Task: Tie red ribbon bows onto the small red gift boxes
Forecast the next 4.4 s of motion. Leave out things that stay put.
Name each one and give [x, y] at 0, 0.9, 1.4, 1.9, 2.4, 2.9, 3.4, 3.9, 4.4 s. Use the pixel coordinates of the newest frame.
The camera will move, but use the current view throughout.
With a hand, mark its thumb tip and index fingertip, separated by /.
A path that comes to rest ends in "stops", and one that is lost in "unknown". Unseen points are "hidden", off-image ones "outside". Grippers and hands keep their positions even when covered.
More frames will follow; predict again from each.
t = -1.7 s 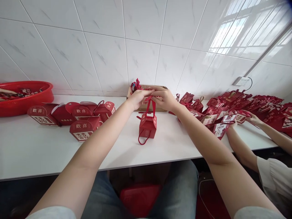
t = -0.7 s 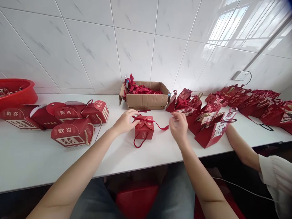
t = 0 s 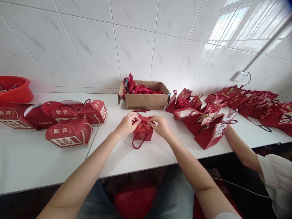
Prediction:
left hand: [141, 121]/[139, 123] [140, 124]/[140, 127] [142, 125]/[140, 125] [151, 118]/[146, 119] [147, 114]/[145, 117] [149, 116]/[149, 118] [146, 114]/[146, 115] [145, 118]/[145, 115] [141, 124]/[139, 126]
right hand: [147, 123]/[146, 123] [153, 124]/[157, 130] [153, 121]/[147, 117] [149, 121]/[146, 117] [148, 118]/[146, 119] [144, 122]/[143, 121] [146, 118]/[144, 119] [144, 121]/[143, 120] [146, 128]/[145, 129]

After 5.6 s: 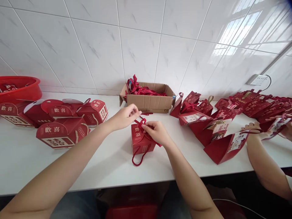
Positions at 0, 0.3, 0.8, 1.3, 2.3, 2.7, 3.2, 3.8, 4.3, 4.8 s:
small red gift box with cord handles: [144, 139] [143, 140] [142, 139] [139, 140] [138, 141] [138, 141] [138, 142] [136, 143] stops
red satin ribbon: [142, 123] [142, 122] [140, 125] [140, 125] [141, 126] [140, 127] [140, 127] [138, 129] [139, 131] [138, 131]
left hand: [143, 113]/[140, 115] [142, 124]/[140, 126] [142, 127]/[140, 125] [140, 126]/[137, 123] [141, 128]/[138, 130] [137, 130]/[139, 130] [137, 128]/[139, 130] [136, 126]/[136, 127] stops
right hand: [142, 125]/[144, 133] [142, 125]/[144, 123] [142, 125]/[141, 128] [142, 125]/[142, 129] [140, 124]/[137, 129] [141, 125]/[139, 129] [139, 127]/[138, 129] [139, 131]/[138, 133] [146, 131]/[142, 125] [144, 129]/[139, 121]

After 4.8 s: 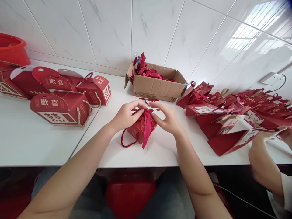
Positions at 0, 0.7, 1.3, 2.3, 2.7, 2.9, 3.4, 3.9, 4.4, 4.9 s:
red satin ribbon: [147, 116] [142, 117] [143, 117] [143, 115] [140, 116] [141, 115] [143, 115] [150, 113] stops
left hand: [144, 110]/[147, 110] [137, 111]/[145, 109] [142, 113]/[144, 114] [144, 111]/[144, 113] [142, 111]/[141, 113] [141, 110]/[141, 112] [142, 111]/[146, 112] [149, 114]/[148, 114] [147, 111]/[147, 111] [147, 114]/[149, 111]
right hand: [154, 114]/[149, 104] [157, 116]/[145, 116] [152, 118]/[145, 115] [153, 118]/[143, 115] [154, 120]/[143, 118] [154, 118]/[145, 113] [154, 111]/[151, 112] [153, 116]/[158, 114] [153, 121]/[156, 123] [150, 121]/[155, 113]

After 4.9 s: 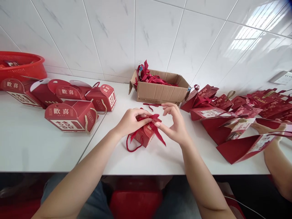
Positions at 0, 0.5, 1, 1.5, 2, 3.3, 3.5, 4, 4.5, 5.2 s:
red satin ribbon: [152, 120] [147, 119] [141, 122] [142, 122] [145, 119] [144, 119] [143, 119] [144, 120] [146, 120] [148, 119]
left hand: [151, 119]/[153, 116] [144, 116]/[147, 115] [144, 113]/[146, 113] [145, 111]/[144, 113] [145, 115]/[144, 114] [142, 116]/[141, 116] [142, 115]/[141, 116] [141, 116]/[143, 113] [142, 117]/[145, 116] [142, 117]/[147, 118]
right hand: [154, 126]/[159, 119] [154, 121]/[150, 117] [138, 140]/[135, 126] [144, 142]/[136, 141] [153, 120]/[146, 120] [156, 123]/[147, 119] [157, 123]/[146, 120] [158, 121]/[149, 116] [156, 120]/[151, 113] [152, 118]/[150, 117]

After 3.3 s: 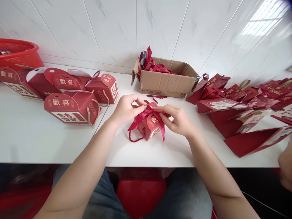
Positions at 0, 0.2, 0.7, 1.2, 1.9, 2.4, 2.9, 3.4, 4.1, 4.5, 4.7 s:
left hand: [147, 107]/[145, 107] [146, 106]/[145, 107] [146, 107]/[147, 104] [147, 108]/[150, 107] [147, 108]/[152, 109] [147, 106]/[149, 103] [146, 109]/[149, 107] [144, 107]/[146, 102] [143, 106]/[144, 102] stops
right hand: [162, 115]/[152, 110] [163, 115]/[151, 112] [165, 112]/[155, 106] [162, 111]/[157, 104] [159, 109]/[156, 108] [158, 110]/[155, 108] [165, 112]/[163, 103] [167, 108]/[157, 104] [163, 111]/[150, 107] stops

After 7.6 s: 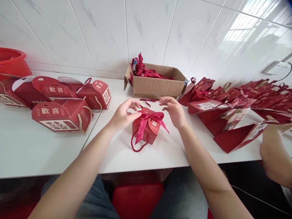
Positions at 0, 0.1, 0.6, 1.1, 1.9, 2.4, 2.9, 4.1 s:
small red gift box with cord handles: [146, 128] [146, 128] [144, 128] [145, 128] [145, 128] [145, 128] [148, 124] [184, 105]
red satin ribbon: [148, 117] [148, 117] [144, 116] [143, 117] [143, 117] [143, 117] [145, 114] [184, 97]
left hand: [142, 113]/[140, 107] [143, 114]/[141, 111] [142, 114]/[139, 113] [142, 113]/[139, 118] [141, 112]/[138, 117] [142, 115]/[138, 117] [143, 116]/[142, 108] [143, 114]/[139, 109]
right hand: [167, 105]/[161, 101] [163, 107]/[157, 105] [148, 118]/[146, 117] [148, 117]/[146, 118] [148, 117]/[147, 119] [148, 117]/[147, 118] [151, 112]/[150, 109] [182, 102]/[193, 93]

